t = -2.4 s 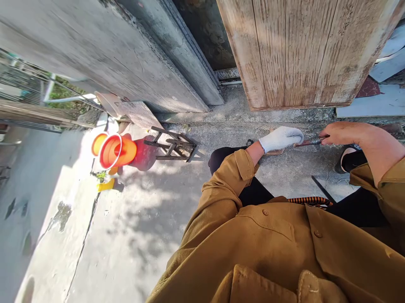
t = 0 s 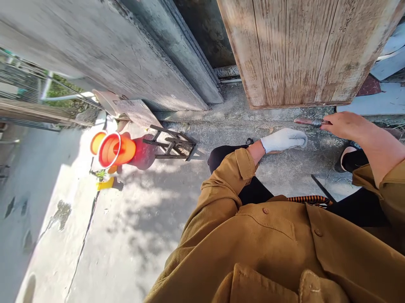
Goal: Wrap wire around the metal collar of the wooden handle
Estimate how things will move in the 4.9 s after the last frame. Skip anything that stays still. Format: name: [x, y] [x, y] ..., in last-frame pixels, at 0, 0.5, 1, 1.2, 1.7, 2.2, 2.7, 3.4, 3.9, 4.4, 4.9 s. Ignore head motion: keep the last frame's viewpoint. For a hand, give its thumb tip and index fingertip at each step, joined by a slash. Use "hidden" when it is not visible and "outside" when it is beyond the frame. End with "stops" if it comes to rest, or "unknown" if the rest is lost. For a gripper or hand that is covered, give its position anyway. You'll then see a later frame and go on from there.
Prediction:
wooden handle with wire-wrapped collar: [317, 123] [312, 150] [315, 137] [316, 133] [330, 101] [312, 147] [321, 110] [308, 145] [319, 115] [307, 157] [314, 127]
thin metal wire: [310, 134] [304, 137] [312, 127] [309, 137] [313, 122] [305, 138] [309, 125] [303, 138] [311, 128] [304, 145] [306, 143]
left hand: [305, 142]/[303, 147] [297, 134]/[298, 137] [306, 141]/[303, 147] [302, 142]/[302, 147] [303, 134]/[302, 139] [299, 136]/[300, 139] [300, 133]/[299, 138] [297, 135]/[299, 138] [303, 140]/[304, 145] [298, 141]/[300, 143] [298, 155]/[300, 156]
right hand: [320, 126]/[327, 130] [316, 152]/[323, 151] unknown

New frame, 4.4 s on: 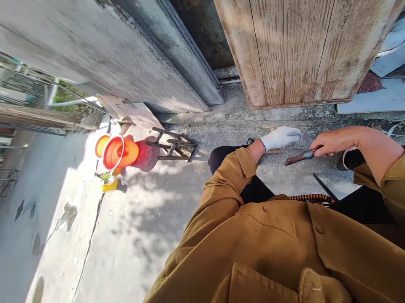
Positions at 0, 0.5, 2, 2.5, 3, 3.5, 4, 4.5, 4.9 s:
wooden handle with wire-wrapped collar: [308, 155] [314, 125] [320, 169] [336, 122] [328, 136] [320, 151] [335, 120] [323, 165] [338, 118]
thin metal wire: [304, 143] [306, 141] [310, 159] [322, 153] [305, 152] [314, 156] [320, 146] [312, 156] [320, 143]
left hand: [299, 139]/[301, 141] [299, 154]/[301, 155] [302, 157]/[303, 159] [314, 166]/[312, 170] [296, 142]/[297, 149] [310, 160]/[309, 163] [316, 160]/[310, 164] [304, 154]/[305, 156] [314, 158]/[311, 162]
right hand: [314, 157]/[323, 155] [314, 132]/[321, 137] [323, 176]/[325, 173] [333, 128]/[341, 133] unknown

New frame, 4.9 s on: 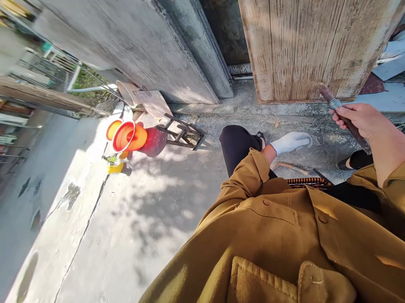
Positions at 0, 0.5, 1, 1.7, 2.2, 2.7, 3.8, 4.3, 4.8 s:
wooden handle with wire-wrapped collar: [336, 105] [318, 154] [328, 116] [334, 106] [329, 125] [317, 130] [329, 110] [316, 152] [320, 122]
thin metal wire: [319, 129] [309, 139] [317, 132] [316, 125] [313, 130] [307, 134] [316, 127] [307, 139] [313, 133]
left hand: [312, 141]/[310, 147] [300, 135]/[304, 137] [312, 143]/[310, 148] [306, 135]/[306, 140] [304, 135]/[304, 139] [301, 135]/[302, 138] [306, 138]/[308, 142] [301, 134]/[303, 138] [307, 141]/[309, 144]
right hand: [325, 114]/[330, 120] [320, 159]/[330, 157] [322, 124]/[331, 129] [329, 114]/[332, 119] [328, 129]/[337, 131] [318, 133]/[321, 137] [322, 117]/[329, 124] [319, 158]/[328, 157] [317, 127]/[325, 131]

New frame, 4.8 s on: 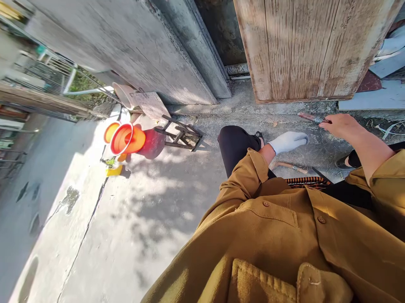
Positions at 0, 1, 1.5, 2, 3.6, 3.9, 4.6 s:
wooden handle with wire-wrapped collar: [319, 120] [318, 130] [311, 141] [324, 136] [310, 145] [330, 111] [311, 133]
left hand: [306, 140]/[308, 143] [308, 139]/[309, 144] [298, 132]/[301, 135] [299, 134]/[302, 136] [303, 135]/[306, 138] [309, 140]/[309, 145] [301, 132]/[304, 135]
right hand: [315, 125]/[324, 129] [319, 133]/[327, 135] [313, 147]/[319, 147] [323, 140]/[335, 139] [313, 149]/[320, 149] [327, 118]/[333, 122] [311, 140]/[316, 141]

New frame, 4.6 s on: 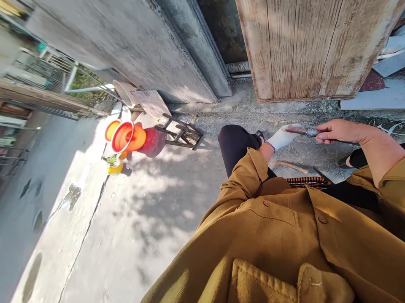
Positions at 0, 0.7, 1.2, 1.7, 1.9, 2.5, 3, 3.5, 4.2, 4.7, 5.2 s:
wooden handle with wire-wrapped collar: [312, 133] [315, 149] [331, 107] [318, 151] [318, 133] [322, 145] [333, 100] [315, 148] [321, 123] [316, 129] [316, 142]
thin metal wire: [305, 131] [308, 137] [319, 127] [312, 140] [308, 133] [311, 136] [315, 120] [308, 137] [313, 131] [308, 131] [308, 134]
left hand: [302, 132]/[305, 135] [298, 129]/[302, 131] [310, 137]/[311, 143] [305, 136]/[306, 141] [305, 131]/[307, 136] [302, 132]/[303, 132] [305, 130]/[306, 135] [300, 130]/[301, 130] [307, 138]/[306, 144] [306, 131]/[306, 136] [300, 131]/[303, 132]
right hand: [312, 140]/[317, 141] [318, 154]/[327, 153] [324, 115]/[330, 120] [321, 156]/[332, 154] [318, 140]/[326, 142] [322, 151]/[333, 148] [327, 106]/[331, 111] [316, 155]/[327, 152] [321, 128]/[329, 131] [314, 138]/[322, 140] [315, 148]/[326, 144]

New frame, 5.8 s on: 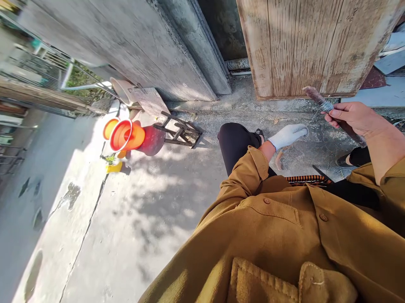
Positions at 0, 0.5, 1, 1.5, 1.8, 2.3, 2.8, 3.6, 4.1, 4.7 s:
wooden handle with wire-wrapped collar: [327, 107] [311, 139] [336, 100] [311, 150] [316, 133] [327, 112] [319, 126] [312, 148] [331, 111] [329, 111]
thin metal wire: [315, 120] [304, 130] [318, 122] [307, 137] [307, 130] [314, 124] [309, 129] [313, 128] [317, 127] [313, 122]
left hand: [307, 131]/[306, 138] [296, 124]/[299, 126] [307, 134]/[306, 141] [302, 130]/[304, 131] [300, 129]/[302, 133] [303, 132]/[305, 136] [300, 129]/[300, 134] unknown
right hand: [323, 113]/[327, 115] [312, 148]/[321, 147] [329, 107]/[334, 112] [313, 156]/[321, 154] [317, 139]/[323, 141] [327, 116]/[332, 124] [316, 132]/[322, 137] [314, 153]/[324, 152] [323, 116]/[330, 120] [324, 118]/[325, 119]

